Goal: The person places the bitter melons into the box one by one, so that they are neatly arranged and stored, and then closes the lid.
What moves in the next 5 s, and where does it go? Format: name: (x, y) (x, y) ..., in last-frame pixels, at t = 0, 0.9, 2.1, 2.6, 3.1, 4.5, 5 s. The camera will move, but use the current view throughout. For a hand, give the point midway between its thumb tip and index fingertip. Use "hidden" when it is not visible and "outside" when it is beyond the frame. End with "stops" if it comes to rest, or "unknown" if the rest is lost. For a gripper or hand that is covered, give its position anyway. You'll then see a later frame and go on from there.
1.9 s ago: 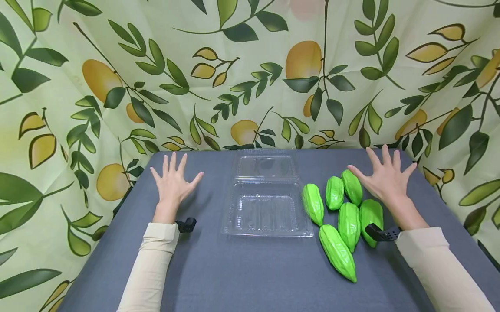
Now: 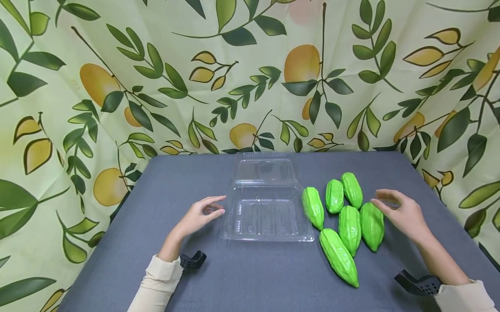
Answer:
green bitter melon: (373, 225) (373, 225) (372, 223) (373, 217) (365, 212) (330, 210) (319, 210)
left hand: (225, 206) (231, 215) stops
right hand: (379, 197) (387, 216) (384, 216) (387, 209) (378, 205) (342, 204) (330, 203)

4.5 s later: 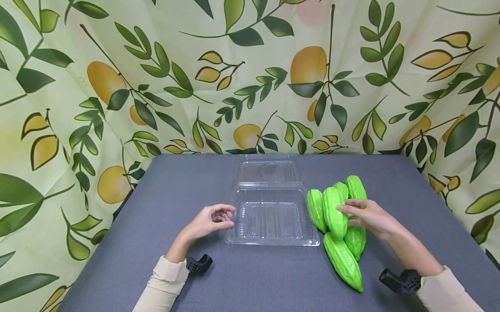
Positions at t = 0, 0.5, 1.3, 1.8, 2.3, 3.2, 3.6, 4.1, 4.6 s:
green bitter melon: (335, 212) (324, 212) (308, 209) (298, 209) (286, 212) (272, 213) (264, 215) (257, 217) (250, 216)
right hand: (346, 207) (335, 205) (319, 201) (306, 202) (294, 204) (278, 208) (271, 210) (262, 212) (255, 212)

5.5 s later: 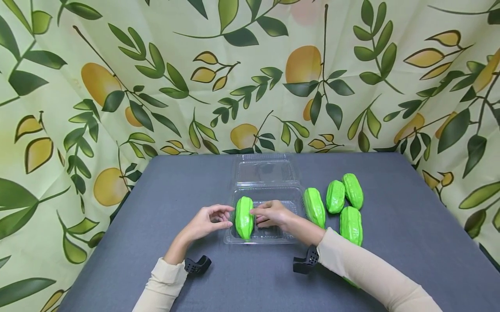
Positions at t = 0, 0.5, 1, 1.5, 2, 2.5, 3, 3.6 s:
right hand: (255, 215) (262, 212) (272, 211) (287, 211) (305, 209) (326, 206) (342, 203) (361, 202)

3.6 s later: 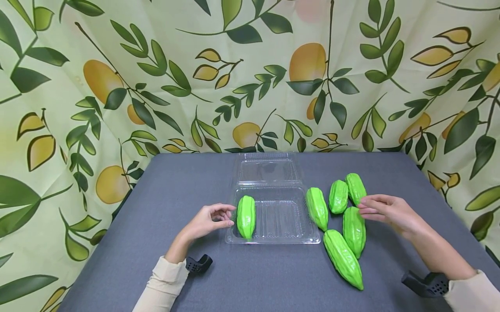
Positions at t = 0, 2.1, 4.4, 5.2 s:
green bitter melon: (354, 231) (354, 231) (347, 216) (332, 213)
right hand: (365, 203) (366, 218) (359, 205) (342, 203)

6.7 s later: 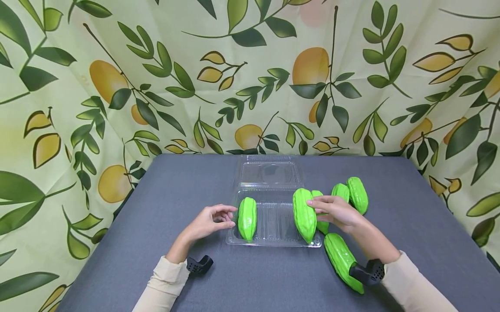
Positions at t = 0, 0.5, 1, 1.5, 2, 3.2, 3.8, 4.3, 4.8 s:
green bitter melon: (305, 215) (296, 213) (287, 213) (279, 213) (273, 213) (266, 218) stops
right hand: (312, 203) (304, 201) (295, 201) (286, 201) (279, 201) (272, 209) (277, 207) (284, 209) (297, 211)

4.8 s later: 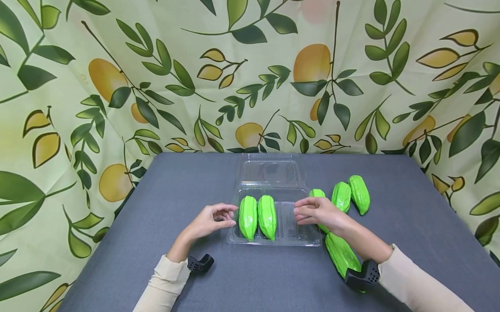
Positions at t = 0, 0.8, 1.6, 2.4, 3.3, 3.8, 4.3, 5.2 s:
long green bitter melon: (344, 260) (344, 260) (344, 260) (344, 260) (346, 262) (346, 261) (345, 255) (338, 241)
right hand: (298, 210) (324, 212) (344, 221) (344, 236) (341, 241) (343, 239) (344, 234) (340, 219)

